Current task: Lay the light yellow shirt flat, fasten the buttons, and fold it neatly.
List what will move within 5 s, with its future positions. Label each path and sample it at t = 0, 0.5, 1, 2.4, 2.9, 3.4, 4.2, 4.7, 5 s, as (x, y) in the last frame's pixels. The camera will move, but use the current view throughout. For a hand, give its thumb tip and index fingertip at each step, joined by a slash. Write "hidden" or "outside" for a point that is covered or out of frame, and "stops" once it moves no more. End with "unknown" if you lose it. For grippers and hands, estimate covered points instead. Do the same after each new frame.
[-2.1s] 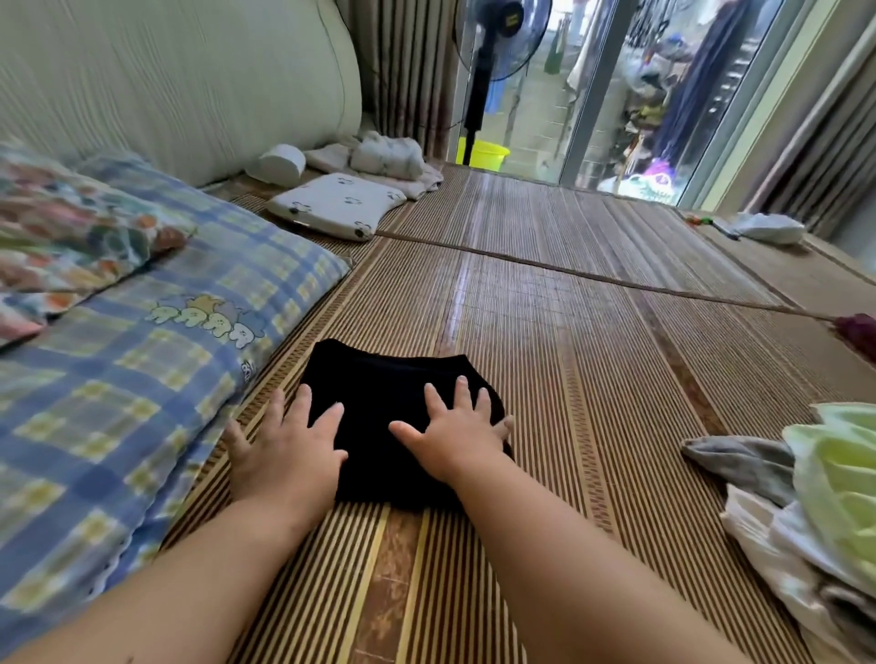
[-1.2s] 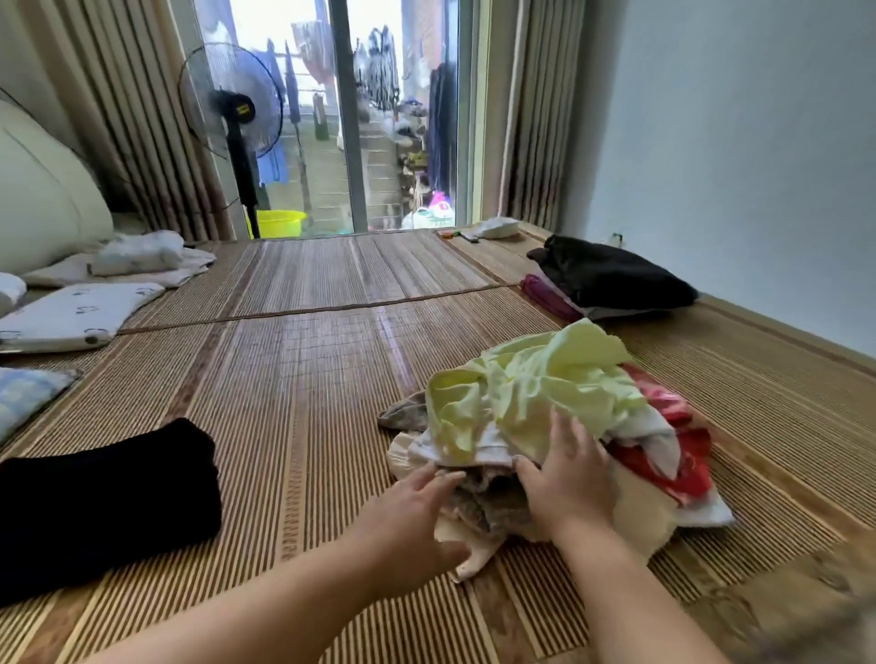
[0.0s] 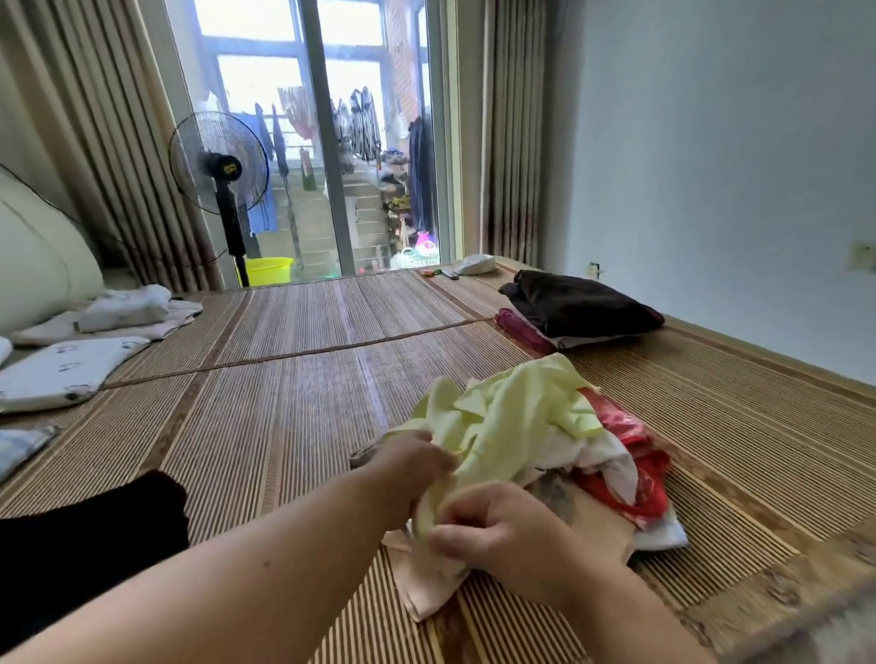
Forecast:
light yellow button-up shirt: (500, 418) (415, 514) (446, 507) (127, 453) (152, 507) (213, 494) (301, 629) (302, 643) (289, 620)
left hand: (462, 457)/(467, 451) outside/(249, 646) (350, 530)/(338, 499) outside outside outside (194, 574)/(193, 533) outside/(122, 604) outside
right hand: (418, 536)/(432, 563) (458, 506)/(425, 460) (412, 554)/(413, 510) outside (101, 308)/(93, 321) outside (212, 554)/(241, 492) (258, 590)/(297, 551) (297, 578)/(310, 591)

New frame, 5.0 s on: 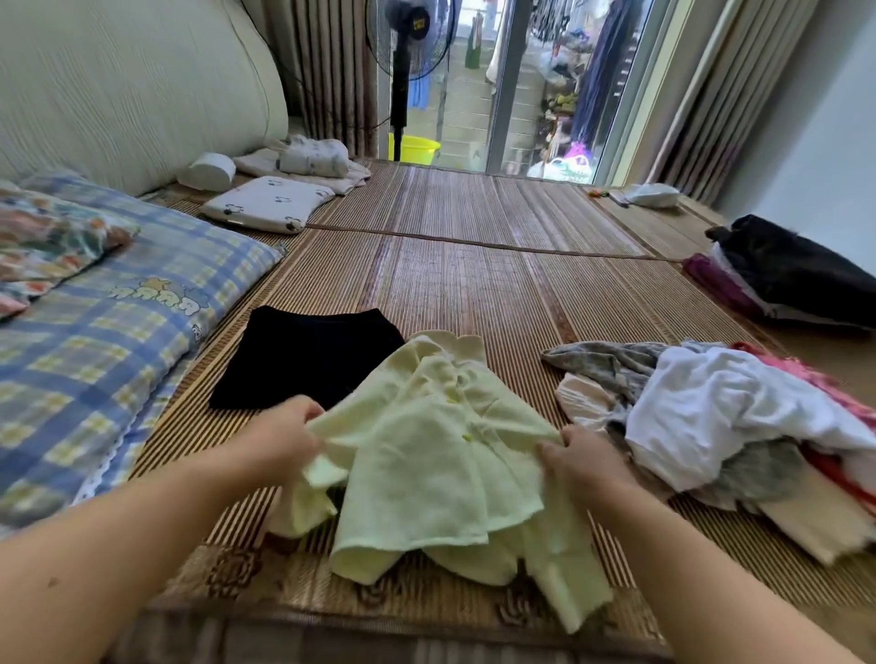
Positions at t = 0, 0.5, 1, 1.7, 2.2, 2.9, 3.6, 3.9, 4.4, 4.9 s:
light yellow button-up shirt: (441, 463) (460, 453) (453, 450) (430, 472) (429, 478) (449, 490) (443, 499) (447, 501) (462, 503) (466, 501)
left hand: (321, 436)/(327, 418) (303, 395)/(305, 370) (428, 528)/(469, 508) (317, 541)/(371, 499) (380, 478)/(341, 513) (440, 549)/(438, 508) (455, 503)/(449, 500) (458, 513)/(456, 496) (465, 491)/(461, 492) (479, 480)/(482, 481)
right hand: (537, 439)/(543, 452) (591, 405)/(588, 396) (503, 473)/(545, 442) (549, 504)/(555, 473) (470, 589)/(480, 602) (585, 498)/(585, 528) (442, 528)/(472, 519) (473, 516)/(493, 516) (501, 512)/(490, 504) (487, 468)/(487, 460)

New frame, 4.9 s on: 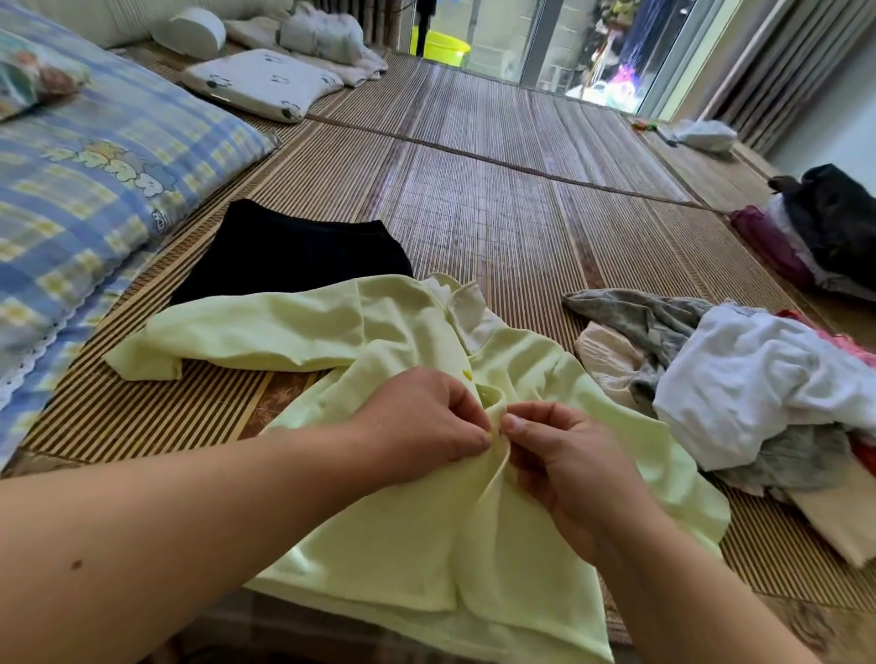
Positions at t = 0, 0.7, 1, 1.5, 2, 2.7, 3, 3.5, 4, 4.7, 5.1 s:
light yellow button-up shirt: (465, 459) (461, 459) (461, 463) (459, 462) (459, 463) (456, 463) (447, 468) (449, 467) (456, 458) stops
left hand: (485, 436)/(490, 440) (485, 434)/(489, 431) (485, 417)/(477, 429) (480, 414)/(478, 401) (471, 438)/(472, 420) (450, 480)/(462, 454) (453, 436)/(455, 427) (456, 410)/(452, 416) (476, 388)/(474, 393) (474, 386)/(486, 387) (479, 368)/(478, 385)
right hand: (495, 423)/(496, 414) (481, 435)/(480, 444) (473, 436)/(474, 434) (485, 423)/(482, 425) (482, 433)/(480, 453) (495, 385)/(491, 380) (443, 432)/(470, 416) (483, 412)/(490, 434) (478, 388)/(478, 398) (478, 393)/(475, 393) (470, 391)/(464, 393)

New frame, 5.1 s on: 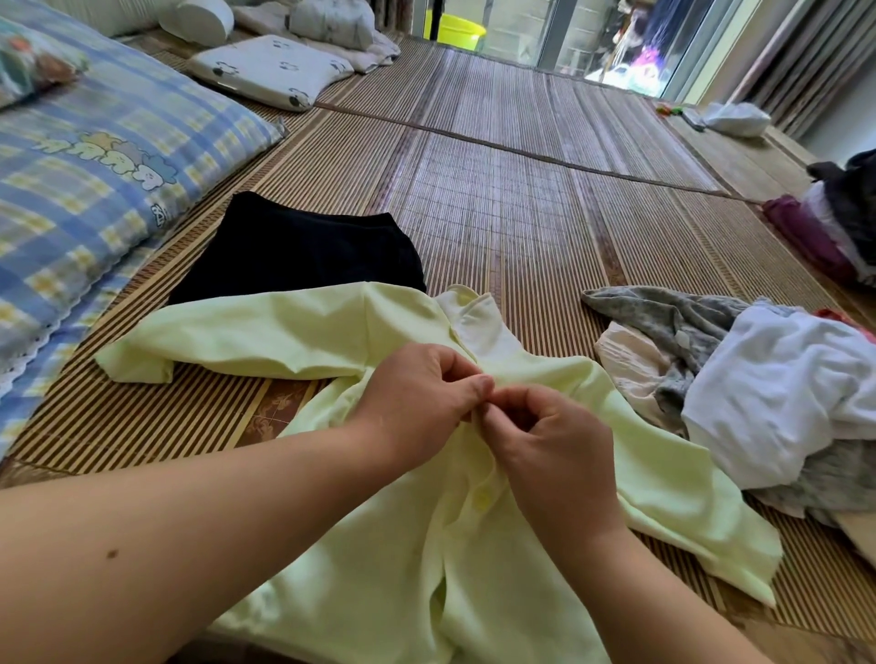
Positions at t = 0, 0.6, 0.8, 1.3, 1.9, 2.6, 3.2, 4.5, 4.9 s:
light yellow button-up shirt: (465, 479) (462, 478) (462, 480) (461, 478) (460, 478) (413, 505) (419, 501) (454, 464) (446, 491)
left hand: (491, 375)/(490, 395) (485, 373)/(487, 384) (494, 373)/(486, 385) (481, 376)/(470, 367) (430, 404)/(433, 331) (402, 375)/(418, 364) (433, 421)/(421, 368) (362, 261)/(401, 247) (397, 351)/(395, 349)
right hand: (481, 401)/(474, 404) (483, 393)/(480, 403) (487, 394)/(482, 396) (486, 391)/(485, 409) (470, 409)/(477, 348) (435, 410)/(454, 404) (471, 378)/(471, 391) (596, 346)/(596, 313) (540, 385)/(539, 376)

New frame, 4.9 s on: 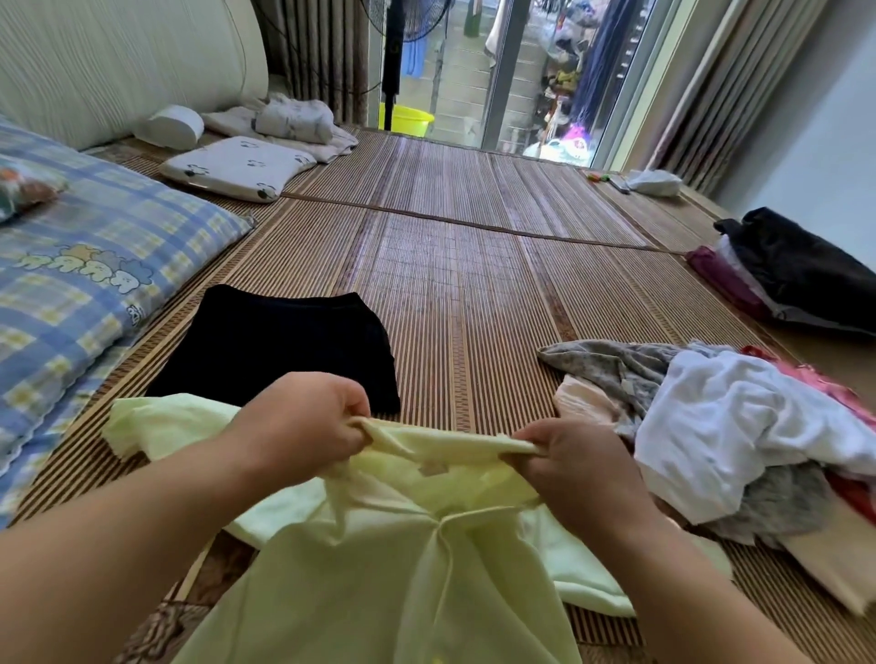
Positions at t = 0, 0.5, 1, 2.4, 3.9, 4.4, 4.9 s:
light yellow button-up shirt: (424, 561) (415, 542) (398, 541) (368, 443) (366, 507) (363, 535) (357, 541)
left hand: (368, 428)/(366, 426) (354, 368)/(358, 372) (224, 461)/(230, 451) (64, 338)/(74, 336) outside/(299, 592) (100, 663)/outside outside/(338, 629)
right hand: (502, 446)/(501, 437) (522, 353)/(492, 364) (503, 378)/(512, 400) (347, 352)/(368, 311) outside/(435, 581) (553, 655)/(548, 646) (420, 617)/(406, 604)

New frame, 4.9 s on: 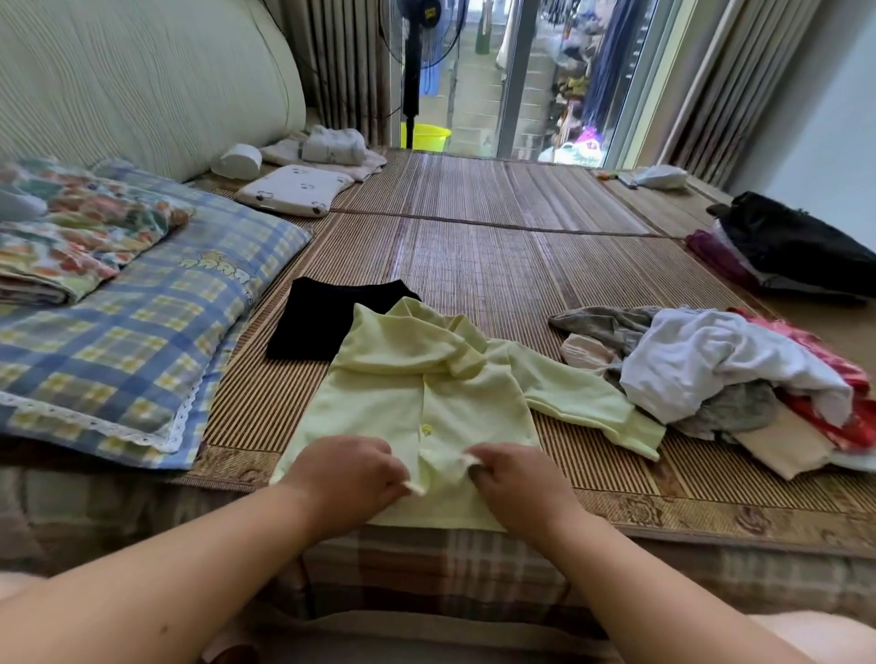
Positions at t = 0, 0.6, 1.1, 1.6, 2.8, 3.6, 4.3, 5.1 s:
light yellow button-up shirt: (424, 418) (432, 420) (438, 417) (445, 405) (414, 400) (430, 370) (431, 420) (458, 411)
left hand: (417, 478)/(416, 470) (422, 448)/(418, 448) (455, 370)/(447, 337) (461, 366)/(477, 351) (381, 327)/(369, 299) (380, 284)/(376, 277) (382, 376)/(348, 360) (432, 340)/(437, 338)
right hand: (467, 456)/(457, 457) (583, 407)/(581, 395) (580, 389)/(583, 385) (633, 339)/(622, 325) (415, 364)/(412, 344) (498, 306)/(492, 292) (421, 426)/(440, 379) (457, 335)/(422, 354)

